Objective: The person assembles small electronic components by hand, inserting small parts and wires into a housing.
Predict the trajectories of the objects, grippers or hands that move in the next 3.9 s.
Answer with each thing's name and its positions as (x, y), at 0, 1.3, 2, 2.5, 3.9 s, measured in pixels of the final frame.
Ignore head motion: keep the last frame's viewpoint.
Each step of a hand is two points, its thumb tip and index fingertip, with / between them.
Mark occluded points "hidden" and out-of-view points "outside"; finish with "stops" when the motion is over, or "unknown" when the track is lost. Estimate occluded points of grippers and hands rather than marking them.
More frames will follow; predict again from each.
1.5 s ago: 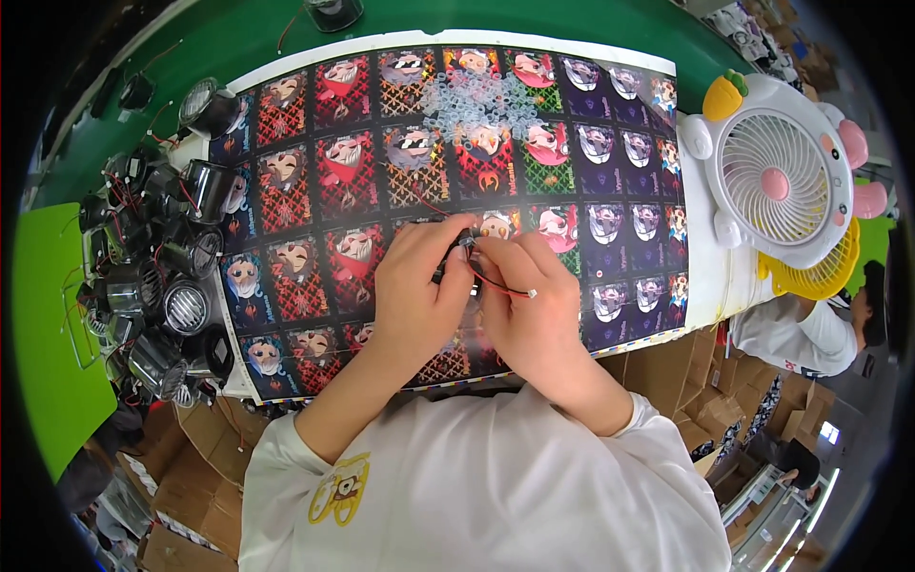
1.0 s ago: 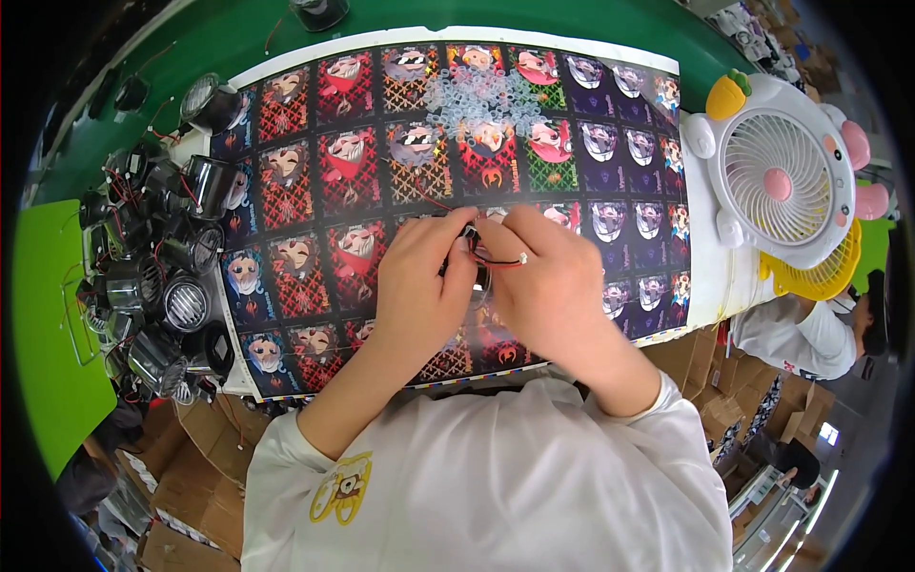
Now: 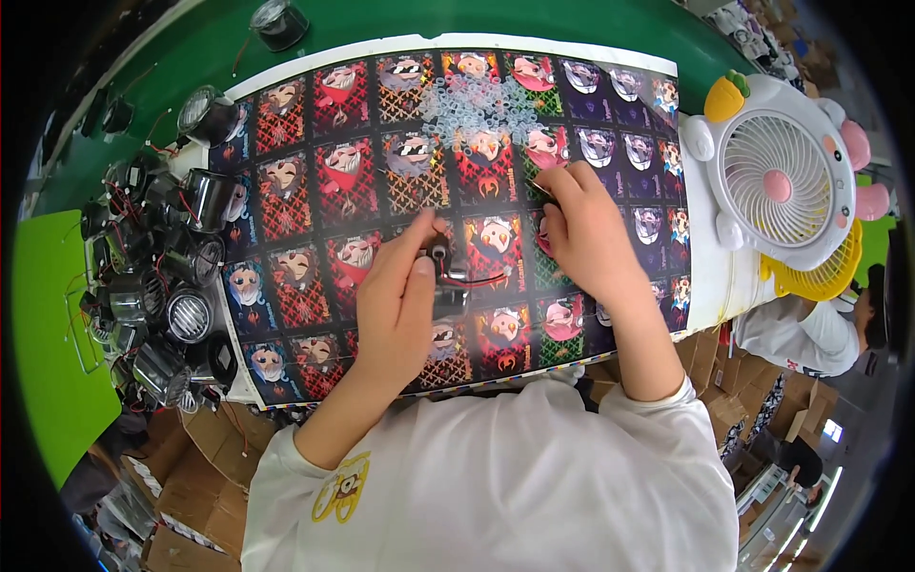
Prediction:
black cylindrical housing with wires: (445, 275) hidden (466, 266) (461, 266) (461, 276)
thin blue-handled screwdriver: (542, 189) (542, 140) (542, 140) (542, 140) (506, 198)
left hand: (423, 262)/(428, 215) (464, 309)/(476, 279) (444, 265)/(459, 232) (451, 267)/(464, 227) (436, 248)/(455, 224)
right hand: (551, 208)/(540, 188) (499, 301)/(489, 274) (498, 237)/(485, 223) (483, 266)/(464, 250) (535, 212)/(519, 193)

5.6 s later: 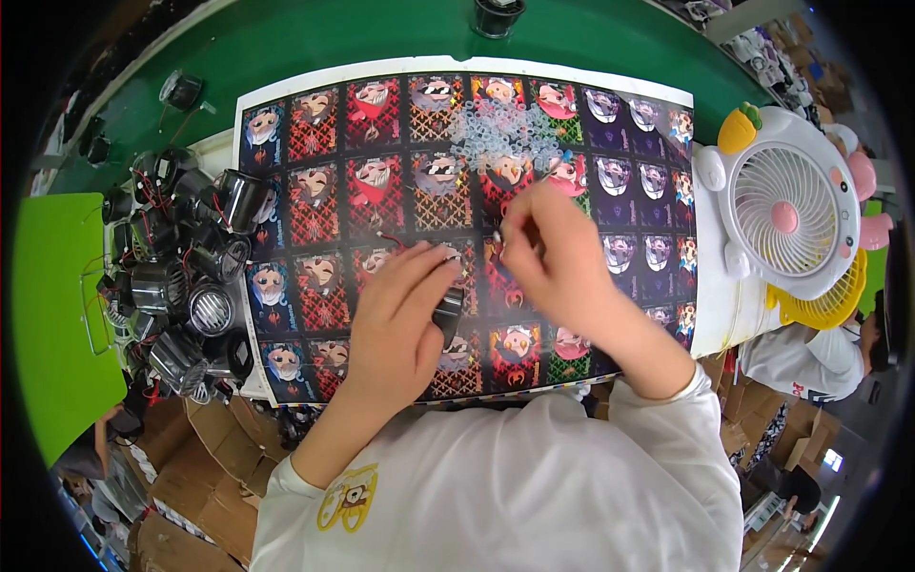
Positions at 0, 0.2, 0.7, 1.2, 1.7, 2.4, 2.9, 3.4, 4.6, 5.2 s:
black cylindrical housing with wires: (445, 310) hidden hidden hidden (490, 286) (491, 294) (488, 284) (492, 285) hidden hidden
thin blue-handled screwdriver: (550, 170) (550, 170) (550, 170) (550, 170) (550, 170) (533, 199) (499, 281) hidden (557, 163) (557, 163)
left hand: (429, 305)/(448, 257) (476, 306)/(487, 277) (495, 324)/(500, 308) (499, 305)/(504, 287) (487, 282)/(497, 255) (481, 283)/(506, 249) (479, 278)/(498, 241) (480, 266)/(491, 238) (478, 313)/(498, 286) (498, 328)/(516, 300)
right hand: (515, 231)/(517, 223) (497, 278)/(495, 268) (526, 310)/(513, 298) (532, 299)/(527, 270) (571, 229)/(565, 220) (553, 197)/(548, 189) (510, 285)/(510, 277) (513, 272)/(511, 261) (560, 258)/(569, 253) (537, 321)/(546, 308)

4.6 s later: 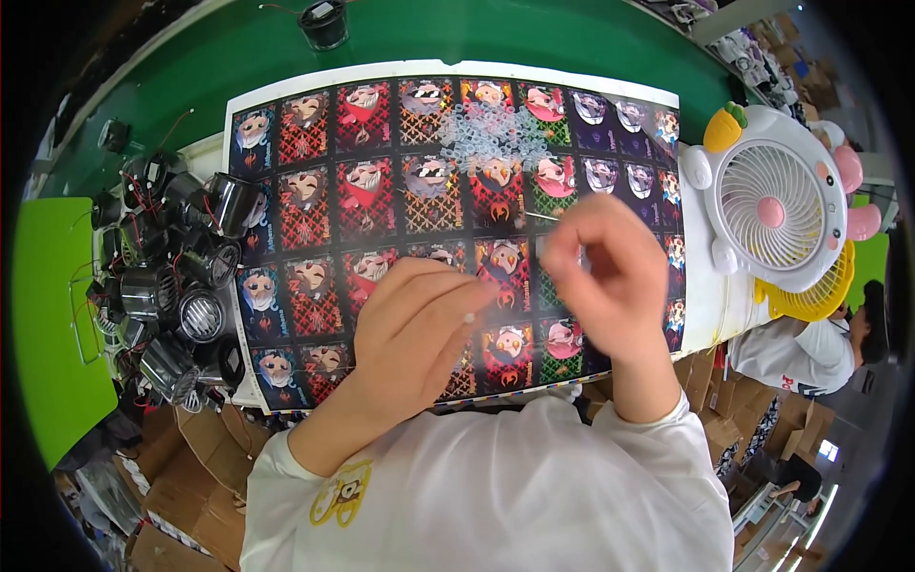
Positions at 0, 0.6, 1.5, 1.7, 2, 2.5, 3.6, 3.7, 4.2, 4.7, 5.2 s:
black cylindrical housing with wires: hidden hidden (465, 271) (461, 280) (457, 281) (454, 268) (470, 284) (475, 279) (469, 277) (519, 11) (438, 17)
black cylindrical housing with wires: (209, 262) (209, 262) (209, 262) (209, 262) (209, 262) (209, 262) (209, 262) (209, 262) (209, 262) (292, 294) (397, 329)
black cylindrical housing with wires: (232, 203) (232, 203) (232, 203) (232, 203) (232, 203) (232, 203) (232, 203) (232, 203) (232, 203) (238, 191) (285, 278)
left hand: (467, 313)/(487, 286) (487, 328)/(505, 299) (462, 275)/(471, 247) (462, 276)/(475, 241) (465, 280)/(481, 246) (457, 273)/(479, 236) (469, 268)/(478, 243) (466, 266)/(475, 245) (460, 257)/(476, 220) (213, 208)/(221, 185) (412, 311)/(417, 300)
right hand: (547, 256)/(556, 251) (527, 319)/(535, 305) (570, 225)/(548, 227) (492, 270)/(480, 259) (512, 247)/(497, 235) (532, 248)/(525, 232) (512, 243)/(506, 241) (519, 240)/(506, 240) (492, 321)/(499, 230) (513, 30)/outside (454, 186)/(449, 180)

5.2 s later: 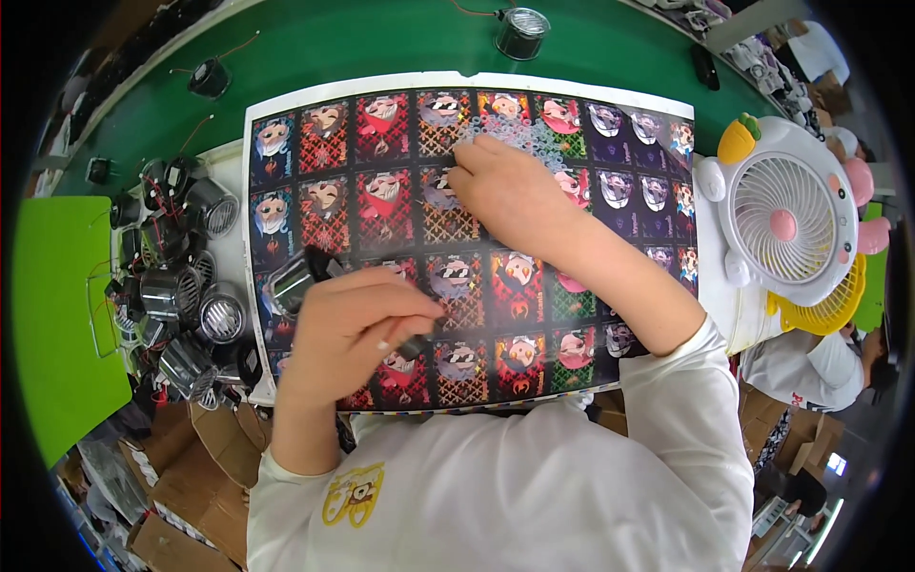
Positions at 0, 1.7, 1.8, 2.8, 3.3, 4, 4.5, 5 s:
black cylindrical housing with wires: (410, 337) hidden hidden (489, 301) (485, 297) (489, 300) (480, 298) (446, 287)
thin blue-handled screwdriver: (572, 236) (572, 236) (572, 236) (572, 236) hidden hidden (534, 247) hidden
left hand: (425, 321)/(430, 310) (510, 330)/(514, 314) (508, 329)/(514, 312) (479, 288)/(492, 254) (472, 283)/(491, 250) (478, 281)/(487, 254) (463, 275)/(477, 251) (457, 323)/(465, 312)
right hand: (468, 197)/(464, 192) (526, 317)/(527, 315) (528, 316)/(529, 313) (509, 284)/(483, 270) (528, 280)/(534, 270) (519, 282)/(503, 265) (523, 291)/(531, 252) (518, 197)/(514, 186)

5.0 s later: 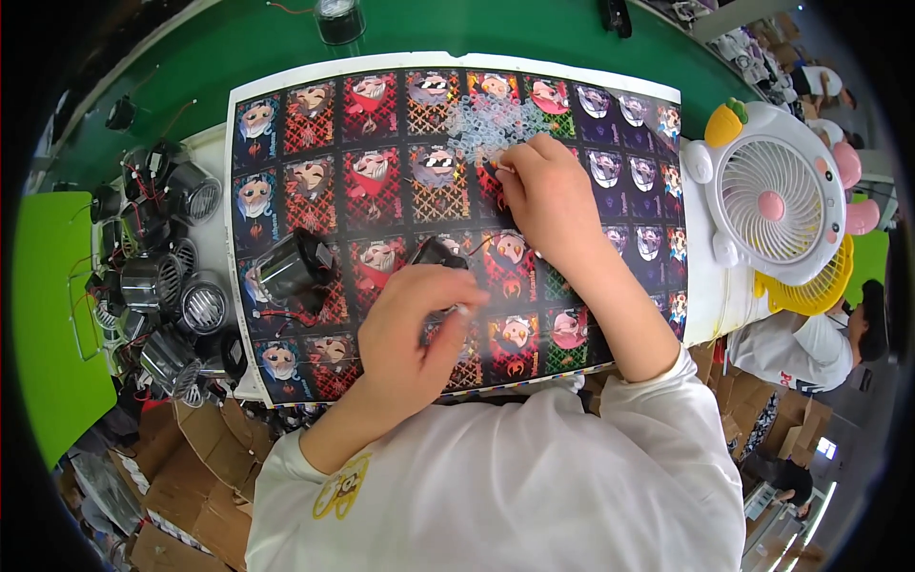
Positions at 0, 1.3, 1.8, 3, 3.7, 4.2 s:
black cylindrical housing with wires: (440, 266) (438, 251) (437, 258) (468, 290) (477, 286) (481, 287)
thin blue-handled screwdriver: hidden (552, 219) (552, 219) (552, 219) (494, 279) hidden
left hand: (453, 303)/(462, 290) (496, 292)/(491, 279) (497, 297)/(494, 286) (471, 276)/(484, 238) (467, 275)/(481, 239) (456, 268)/(469, 235)
right hand: (509, 177)/(504, 167) (522, 294)/(520, 250) (522, 300)/(524, 249) (495, 268)/(484, 260) (513, 294)/(498, 272) (517, 288)/(500, 257)

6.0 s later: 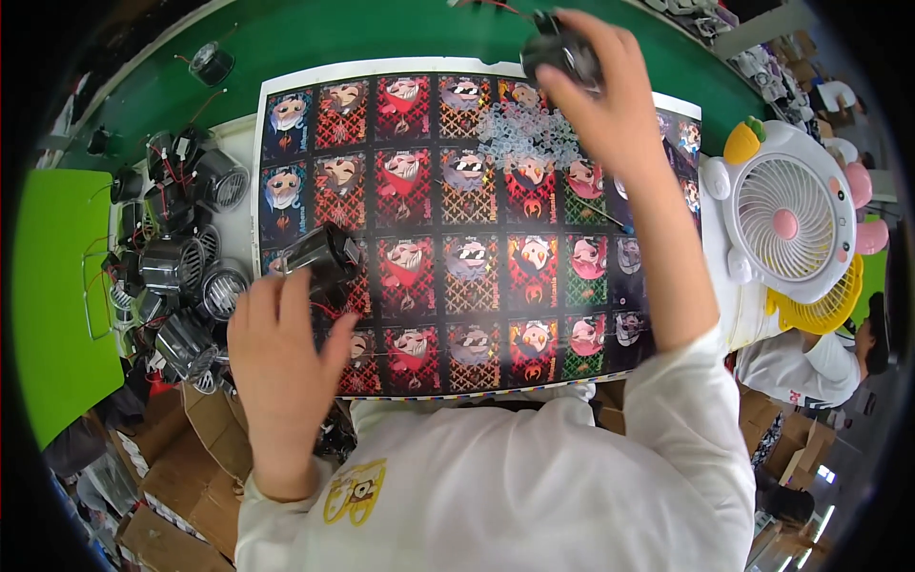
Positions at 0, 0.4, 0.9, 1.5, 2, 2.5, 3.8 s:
black cylindrical housing with wires: (562, 57) (471, 25) (452, 21) stops
black cylindrical housing with wires: (317, 262) (335, 284) (475, 299) hidden hidden hidden (540, 303)
left hand: (323, 311)/(302, 267) (372, 328)/(382, 296) (473, 305)/(489, 302) (516, 320)/(532, 295) (549, 297)/(551, 278) (581, 291)/(587, 283) (539, 287)/(551, 251)
right hand: (547, 73)/(561, 15) (470, 54)/(472, 30) (489, 195)/(497, 188) (563, 317)/(557, 306) (588, 283)/(588, 273) (610, 291)/(611, 277) (619, 255)/(609, 233)

